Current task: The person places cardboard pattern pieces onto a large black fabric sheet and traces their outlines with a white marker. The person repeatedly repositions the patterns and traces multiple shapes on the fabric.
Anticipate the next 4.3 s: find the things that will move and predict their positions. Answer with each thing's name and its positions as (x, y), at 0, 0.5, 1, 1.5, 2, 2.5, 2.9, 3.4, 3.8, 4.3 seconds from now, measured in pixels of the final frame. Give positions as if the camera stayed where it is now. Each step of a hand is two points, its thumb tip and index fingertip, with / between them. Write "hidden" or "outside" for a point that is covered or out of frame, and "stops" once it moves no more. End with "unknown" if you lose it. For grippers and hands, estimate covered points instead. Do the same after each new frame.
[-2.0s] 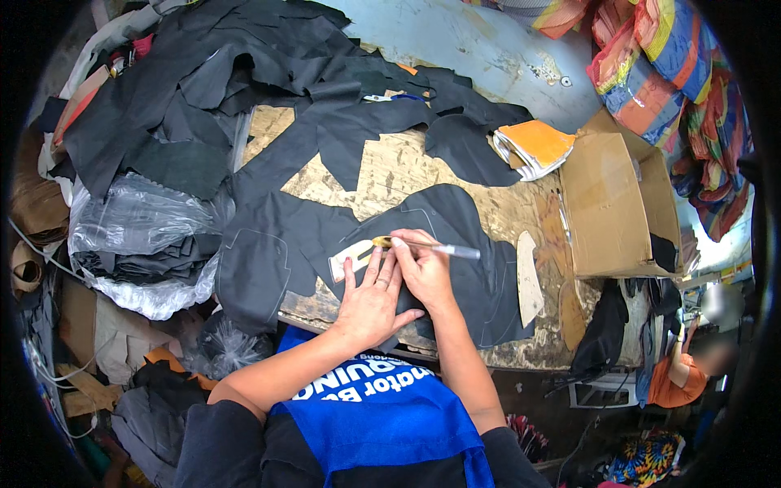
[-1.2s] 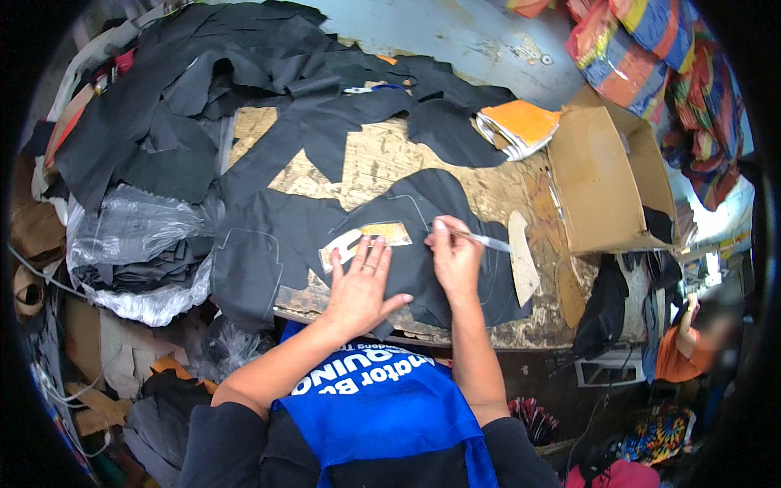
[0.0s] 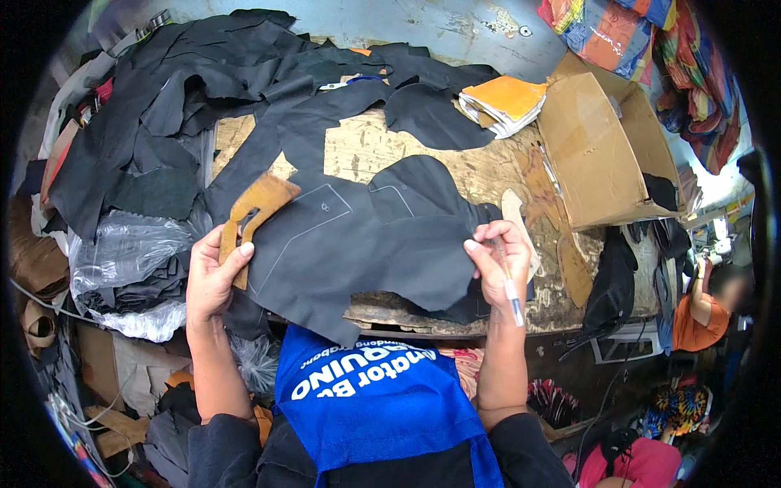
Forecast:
white marker pen: (510, 288) (534, 287) (526, 288) (453, 295) (456, 283) (397, 262) (372, 248) (397, 251) (468, 252) (463, 264)
brown slotted cardboard pattern: (251, 215) (240, 209) (247, 219) (369, 285) (383, 263) stops
left hand: (250, 247)/(249, 226) (243, 246)/(244, 211) (252, 246)/(252, 221) (353, 297)/(353, 273) (418, 341)/(411, 285) (413, 343)/(404, 289) (415, 344)/(410, 290) (409, 346)/(401, 285) (415, 323)/(402, 268) (423, 266)/(400, 268)
right hand: (466, 244)/(485, 235) (491, 246)/(515, 236) (482, 252)/(505, 244) (413, 278)/(423, 259) (431, 244)/(430, 236) (354, 284)/(356, 278) (342, 266)/(347, 266) (376, 253)/(379, 252) (430, 250)/(432, 253) (430, 277)/(434, 277)

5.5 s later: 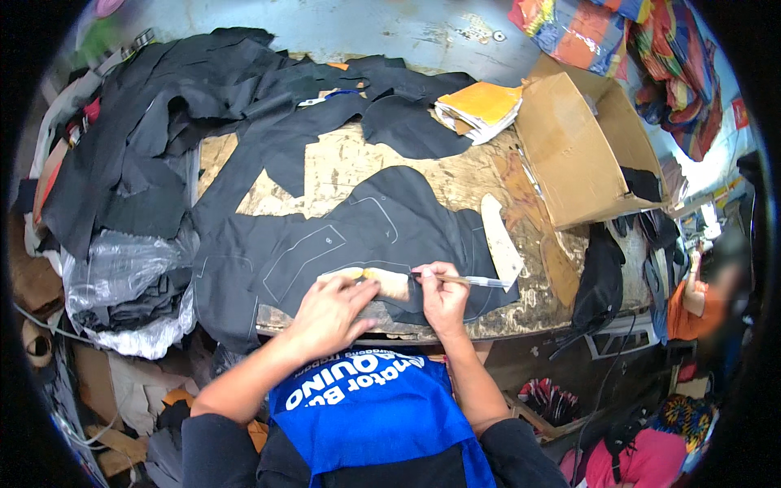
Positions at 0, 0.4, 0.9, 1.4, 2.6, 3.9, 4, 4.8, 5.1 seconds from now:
white marker pen: (464, 279) (452, 283) (452, 286) (453, 287) (461, 287) hidden hidden (647, 374) (636, 350)
brown slotted cardboard pattern: (366, 278) (348, 307) (348, 307) (346, 306) (217, 287) (238, 278) (240, 278) (649, 282) (628, 273)
irregular black leather piece: (354, 259) (354, 259) (354, 259) (354, 259) (350, 270) (645, 133) (643, 137) hidden hidden
left hand: (372, 321)/(377, 284) (352, 334)/(355, 317) (353, 333)/(354, 318) (353, 332)/(354, 318) (216, 278)/(222, 284) (236, 278)/(235, 283) (239, 277)/(239, 283) (337, 272)/(298, 226) (342, 274)/(290, 221)
right hand: (423, 270)/(422, 271) (412, 275)/(415, 278) (412, 276)/(415, 279) (411, 277)/(414, 277) (453, 251)/(457, 242) (690, 175)/(693, 179) (690, 181)/(694, 189) (660, 316)/(670, 305) (637, 309)/(649, 302)

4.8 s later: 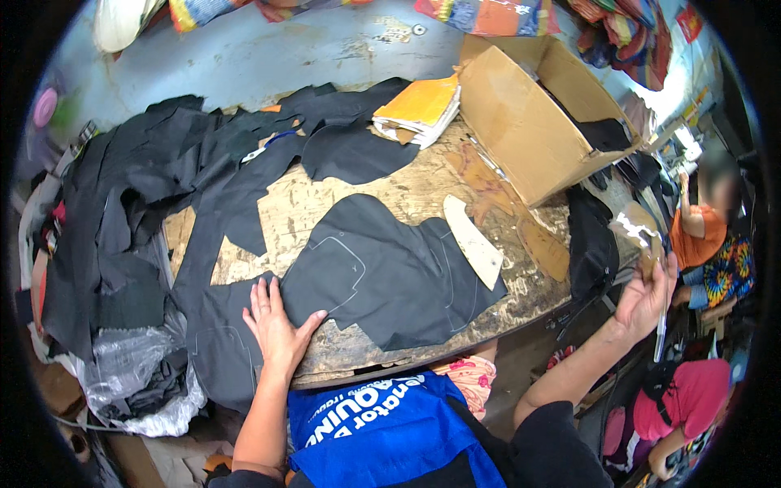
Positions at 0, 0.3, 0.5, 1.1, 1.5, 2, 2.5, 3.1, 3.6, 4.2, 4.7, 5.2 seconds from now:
white marker pen: (661, 329) (645, 305) (633, 294) (488, 276) (480, 271) (500, 259) (472, 255) (482, 258) (521, 242) (510, 238) (460, 264) (471, 245)
brown slotted cardboard pattern: (639, 238) (616, 232) (605, 229) hidden hidden hidden hidden hidden hidden hidden hidden hidden
white curved cardboard pattern: (472, 243) (472, 243) (472, 243) (467, 233) (466, 231) (483, 216) (450, 240) (469, 230) (501, 186) (486, 200) (458, 239) (471, 221)
large black leather sheet: (348, 274) (348, 274) (348, 274) (348, 274) (348, 274) (348, 274) (340, 278) (320, 269) (294, 245) (297, 251) (316, 281) (325, 265)
left hand: (320, 315)/(272, 281) (325, 315)/(263, 279) (321, 317)/(269, 276) (321, 312)/(289, 288) (319, 303)/(284, 276) (233, 358)/(196, 342) (211, 353)/(199, 347) (163, 321)/(158, 322) (113, 318)/(109, 321) (124, 314)/(116, 312) (157, 323)/(151, 317) (158, 303)/(149, 294)
right hand: (660, 267)/(668, 252) (635, 265)/(646, 253) (622, 261)/(635, 252) (470, 253)/(493, 229) (467, 249)/(485, 227) (484, 235)/(506, 213) (450, 262)/(472, 224) (451, 249)/(476, 231) (477, 204)/(499, 190) (469, 219)/(485, 200) (453, 253)/(463, 240) (462, 236)/(472, 223)

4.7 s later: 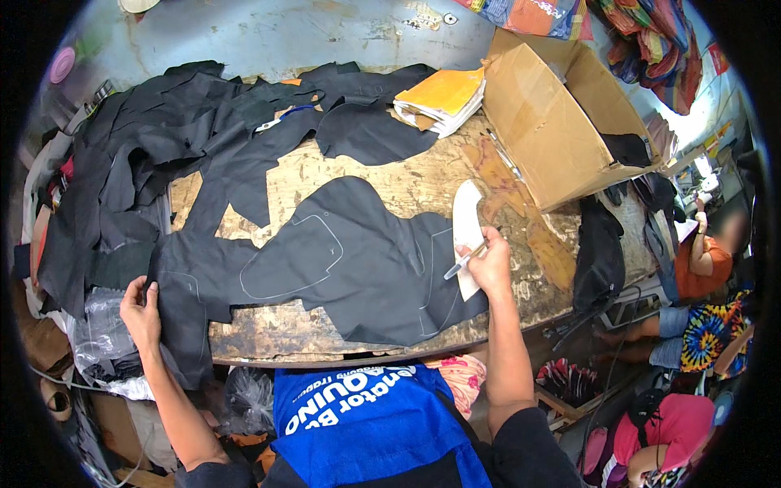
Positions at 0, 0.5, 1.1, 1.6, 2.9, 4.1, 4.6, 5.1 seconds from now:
white marker pen: (465, 260) (479, 242) (462, 246) (469, 243) (522, 311) (413, 336) (423, 336) (455, 321)
white curved cardboard pattern: (466, 234) (482, 218) (474, 219) (472, 220) (467, 212) (344, 305) (339, 310) (340, 311)
large black leather sheet: (317, 259) (328, 246) (250, 255) stops
rounded black leather piece: (370, 134) (370, 134) (370, 134) (337, 89) (329, 259) (342, 267) stops
left hand: (152, 285)/(147, 279) (155, 265)/(147, 256) (327, 148)/(297, 124) (292, 75)/(302, 73) (231, 278)/(213, 226) (383, 367)/(374, 323) (381, 376)/(370, 331) (386, 374)/(369, 323)
right hand: (459, 247)/(471, 235) (471, 231)/(482, 220) (463, 234)/(484, 219) (462, 235)/(485, 219) (455, 274)/(452, 246) (398, 324)/(395, 316) (410, 316)/(409, 312) (393, 289)/(386, 284)

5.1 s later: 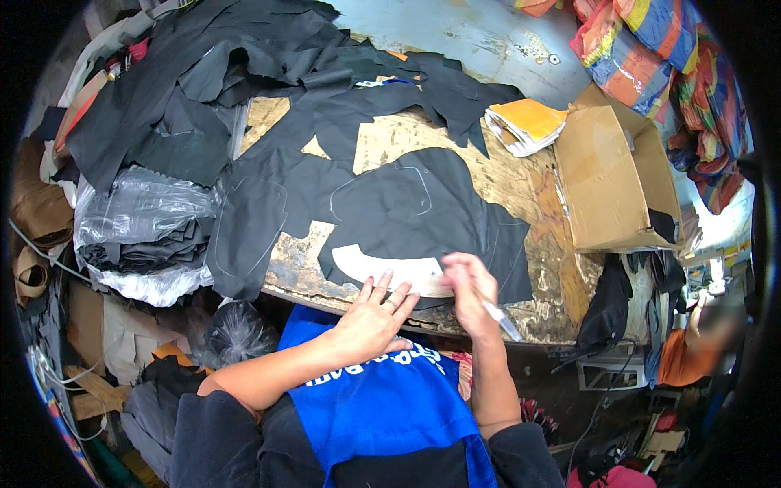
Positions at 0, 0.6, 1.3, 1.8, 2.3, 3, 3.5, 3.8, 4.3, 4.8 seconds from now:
white marker pen: (494, 312) (391, 247) (401, 227) (463, 249) (471, 291) (421, 291) (422, 301) (487, 297) (494, 307) (478, 296)
white curved cardboard pattern: (390, 273) (386, 270) (386, 270) (386, 270) (386, 270) (386, 270) (386, 270) (386, 270) (343, 237) (354, 242)
left hand: (408, 347)/(409, 294) (404, 348)/(404, 297) (404, 348)/(408, 300) (400, 347)/(406, 294) (402, 337)/(413, 287) (418, 250)/(403, 275) (418, 253)/(400, 275) (414, 280)/(406, 266) (329, 259)/(305, 239) (348, 262)/(323, 250)
right hand: (451, 266)/(443, 261) (365, 277)/(372, 276) (362, 236)/(367, 237) (427, 251)/(433, 255) (446, 277)/(450, 278) (388, 291)/(391, 291) (390, 297)/(395, 293) (458, 294)/(461, 298) (458, 288)/(455, 285) (449, 262)/(445, 251)

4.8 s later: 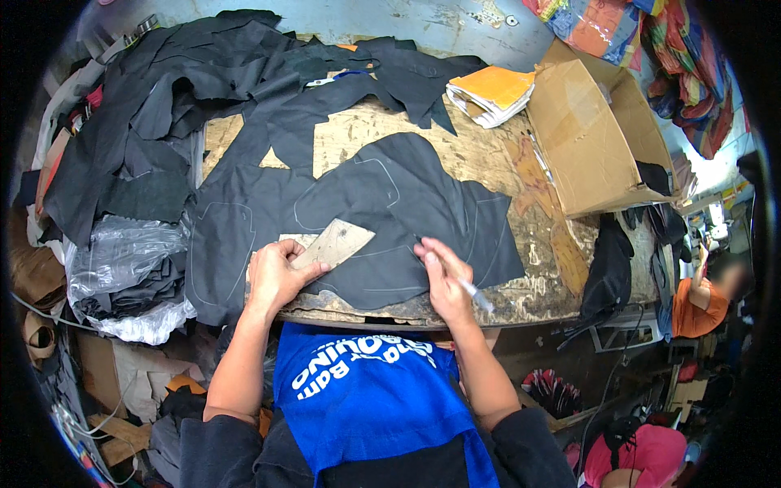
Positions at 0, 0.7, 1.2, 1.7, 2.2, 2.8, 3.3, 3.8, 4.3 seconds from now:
white marker pen: (464, 283) (416, 268) (413, 271) (431, 273) (411, 286) (417, 287) (389, 254) (369, 262) (420, 268)
white curved cardboard pattern: (327, 248) (311, 249) (311, 248) (302, 244) (357, 263) (351, 259) (352, 256) (352, 256) (297, 214)
left hand: (324, 270)/(299, 261) (314, 268)/(289, 260) (315, 268)/(289, 257) (303, 261)/(273, 239) (341, 269)/(324, 243) (316, 276)/(299, 260) (317, 278)/(300, 260) (315, 277)/(300, 254) (286, 263)/(277, 262)
right hand: (428, 252)/(423, 241) (372, 270)/(374, 271) (370, 270)/(376, 270) (382, 267)/(381, 267) (392, 268)/(404, 250) (400, 255)/(404, 237) (355, 273)/(359, 273) (344, 276)/(348, 274) (379, 260)/(379, 262)

